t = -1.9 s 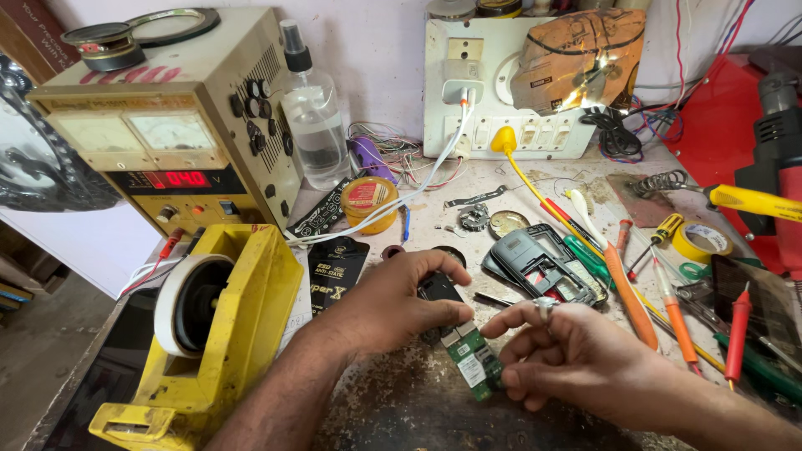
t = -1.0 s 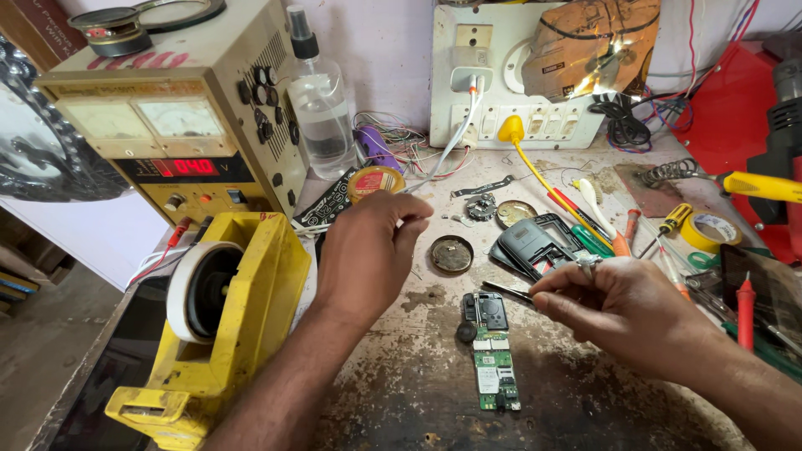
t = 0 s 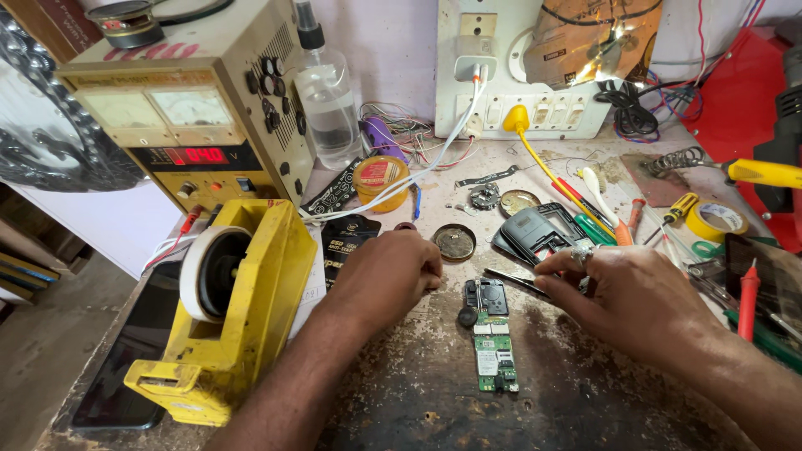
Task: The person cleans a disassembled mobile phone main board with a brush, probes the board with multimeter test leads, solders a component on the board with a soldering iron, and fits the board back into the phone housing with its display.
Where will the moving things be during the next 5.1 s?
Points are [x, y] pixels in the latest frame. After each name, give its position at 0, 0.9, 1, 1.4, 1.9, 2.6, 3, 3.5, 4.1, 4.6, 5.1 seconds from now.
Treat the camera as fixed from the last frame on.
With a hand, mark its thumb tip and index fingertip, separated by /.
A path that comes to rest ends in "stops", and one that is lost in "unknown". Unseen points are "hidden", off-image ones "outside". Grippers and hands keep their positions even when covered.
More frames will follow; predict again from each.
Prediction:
red test probe: [748, 303] [748, 303] [748, 303] [748, 303] [748, 303] [748, 303] [748, 303] hidden hidden [406, 218] [407, 251]
orange and white test probe: [670, 252] [670, 252] [670, 252] [670, 252] [670, 252] [670, 252] [670, 252] [687, 283] [718, 240] hidden [544, 318]
left hand: [436, 281]/[434, 278] [417, 244]/[425, 237] [415, 245]/[425, 237] [424, 243]/[420, 241] [477, 244]/[470, 245] [484, 248]/[471, 249] [471, 253]/[483, 236] [474, 224]/[460, 219] [505, 265]/[515, 232] [464, 214]/[476, 210] [473, 238]/[484, 245]
right hand: [535, 284]/[536, 265] [526, 288]/[527, 268] [522, 293]/[520, 274] [517, 299]/[519, 277] [525, 274]/[529, 237] [549, 347]/[552, 333] [671, 225]/[679, 214] [684, 300]/[694, 276] [723, 328]/[729, 306] [670, 217]/[628, 199] [529, 381]/[542, 344]

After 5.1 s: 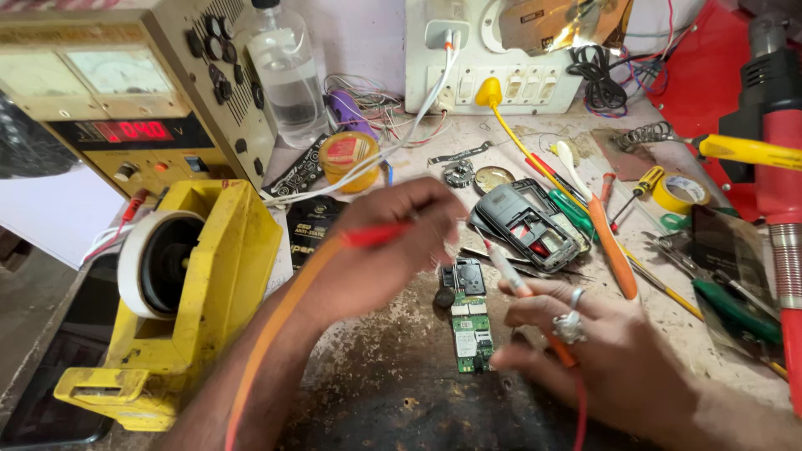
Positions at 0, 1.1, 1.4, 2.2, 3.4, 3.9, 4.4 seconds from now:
red test probe: [380, 233] [409, 301] [411, 300] [410, 304] stops
orange and white test probe: [526, 297] [597, 347] [606, 335] [597, 318] stops
left hand: [448, 218]/[459, 224] [450, 320]/[451, 300] stops
right hand: [506, 358]/[518, 321] [557, 367]/[548, 339] [562, 359]/[548, 327] [557, 354]/[548, 335] stops

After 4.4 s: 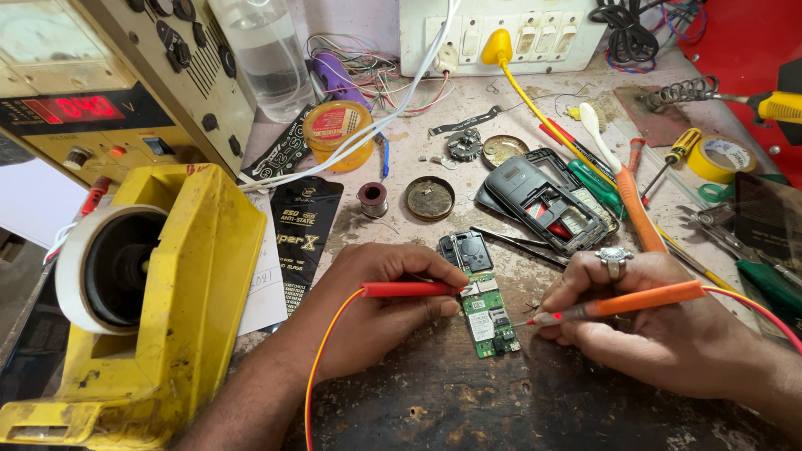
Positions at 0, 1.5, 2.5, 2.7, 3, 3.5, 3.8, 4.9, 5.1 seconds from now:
red test probe: [410, 289] [578, 401] [630, 340] [624, 335] [616, 332] [616, 337] [615, 339] [609, 339] [608, 339]
orange and white test probe: [620, 304] [599, 390] [406, 290] [402, 286] [399, 287] [397, 289] [398, 288] [399, 276] [398, 275]
left hand: [455, 312]/[460, 286] [543, 340]/[559, 286] [449, 303]/[451, 291] [440, 306]/[445, 291] [440, 304]/[445, 292] [438, 303]/[443, 294] [438, 302]/[445, 293] [447, 300]/[439, 282] [451, 300]/[437, 283]
right hand: [568, 336]/[558, 317] [559, 375]/[569, 327] [568, 343]/[571, 322] [563, 346]/[577, 331] [566, 343]/[572, 327] [566, 349]/[582, 337] [563, 349]/[578, 335] stops

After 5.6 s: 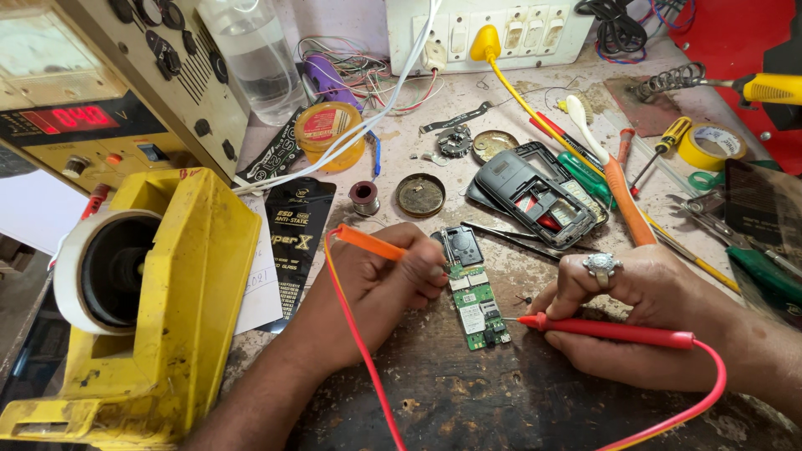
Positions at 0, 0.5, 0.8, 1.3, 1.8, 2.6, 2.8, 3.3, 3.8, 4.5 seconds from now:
left hand: [434, 244]/[440, 274] [430, 238]/[432, 236] [440, 246]/[431, 258] [434, 236]/[423, 251] stops

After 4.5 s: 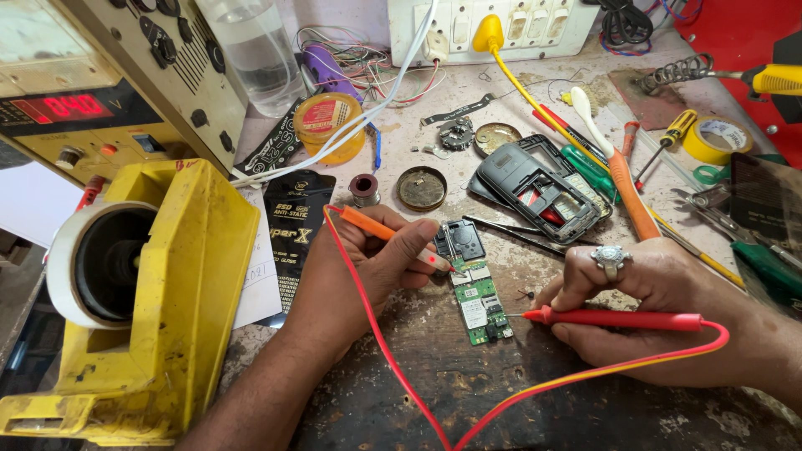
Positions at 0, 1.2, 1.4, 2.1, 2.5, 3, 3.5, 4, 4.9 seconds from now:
green phone circuit board: [474, 283] [474, 283] [474, 283] [474, 283] [474, 283] [472, 257] [474, 225] stops
red test probe: [610, 318] [610, 318] [609, 304] [564, 280] [654, 104] [657, 162] stops
orange and white test probe: [395, 239] [395, 240] [395, 238] [502, 260] [643, 135] [644, 142] stops
left hand: [429, 227]/[420, 249] [428, 227]/[421, 248] [428, 223]/[427, 240] [499, 273]/[534, 198] [517, 353]/[458, 249] [474, 313]/[468, 249] [525, 289]/[529, 268] [511, 267]/[522, 271] [523, 284]/[517, 263]
right hand: [564, 335]/[583, 329] [563, 333]/[577, 322] [566, 325]/[563, 312] [554, 329]/[559, 288] [680, 157]/[673, 154] [539, 292]/[529, 268] [541, 274]/[533, 268] [548, 270]/[536, 251] [551, 268]/[536, 260]

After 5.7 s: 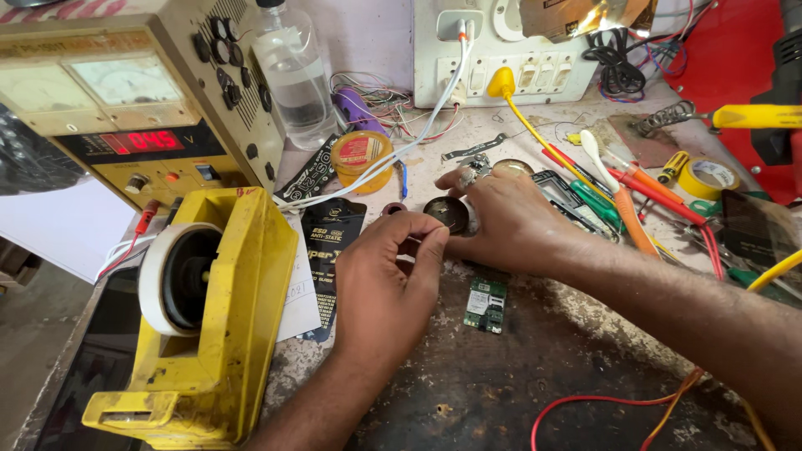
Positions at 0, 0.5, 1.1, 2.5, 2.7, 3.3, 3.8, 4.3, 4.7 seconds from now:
round dark metal lid: [446, 215] [489, 254] [500, 265] [502, 274] [503, 274] [501, 269] [469, 214] [446, 217] [446, 217]
left hand: [440, 234]/[435, 229] [458, 242]/[453, 234] [462, 263]/[454, 256] [469, 261]/[457, 263] [470, 259]/[460, 259] [465, 254]/[460, 253] [419, 229]/[420, 233] [405, 218]/[401, 224] [432, 233]/[426, 236]
right hand: [440, 243]/[444, 178] [507, 288]/[497, 180] [509, 309]/[516, 177] [506, 325]/[523, 183] [506, 323]/[524, 181] [509, 316]/[528, 173] [473, 241]/[474, 164] [547, 188]/[575, 135] [758, 142]/[754, 153]

